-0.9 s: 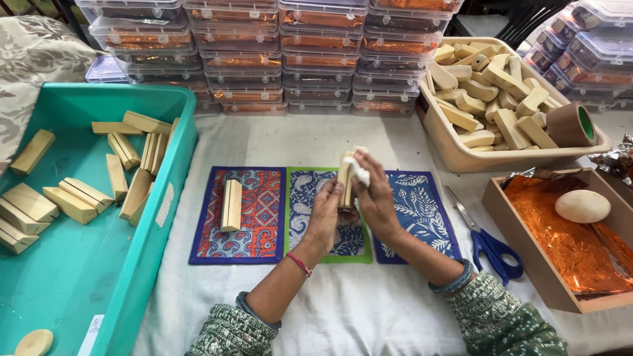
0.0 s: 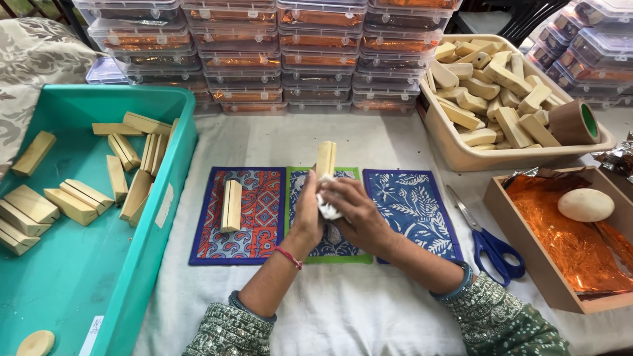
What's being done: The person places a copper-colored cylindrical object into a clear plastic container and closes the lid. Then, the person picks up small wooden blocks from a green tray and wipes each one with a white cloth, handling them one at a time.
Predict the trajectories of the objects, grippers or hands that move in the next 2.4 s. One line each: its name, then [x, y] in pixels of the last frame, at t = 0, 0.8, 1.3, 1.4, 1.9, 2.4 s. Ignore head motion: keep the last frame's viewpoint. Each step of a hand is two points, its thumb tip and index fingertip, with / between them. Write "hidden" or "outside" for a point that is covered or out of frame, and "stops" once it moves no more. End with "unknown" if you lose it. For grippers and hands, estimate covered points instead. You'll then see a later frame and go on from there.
pale wooden block bundle: [324, 170] [326, 174] [339, 182] [331, 178] [345, 184] [334, 180]
white cloth: [327, 199] [326, 202] [345, 185] [329, 201] [356, 169] [338, 189]
left hand: [309, 174]/[324, 162] [310, 176]/[329, 177] [326, 182]/[340, 176] [314, 178]/[330, 174] [334, 184]/[346, 184] [321, 176]/[335, 187]
right hand: [330, 213]/[321, 194] [337, 211]/[320, 196] [351, 190]/[342, 174] [337, 211]/[322, 193] [357, 183]/[352, 161] [344, 195]/[330, 180]

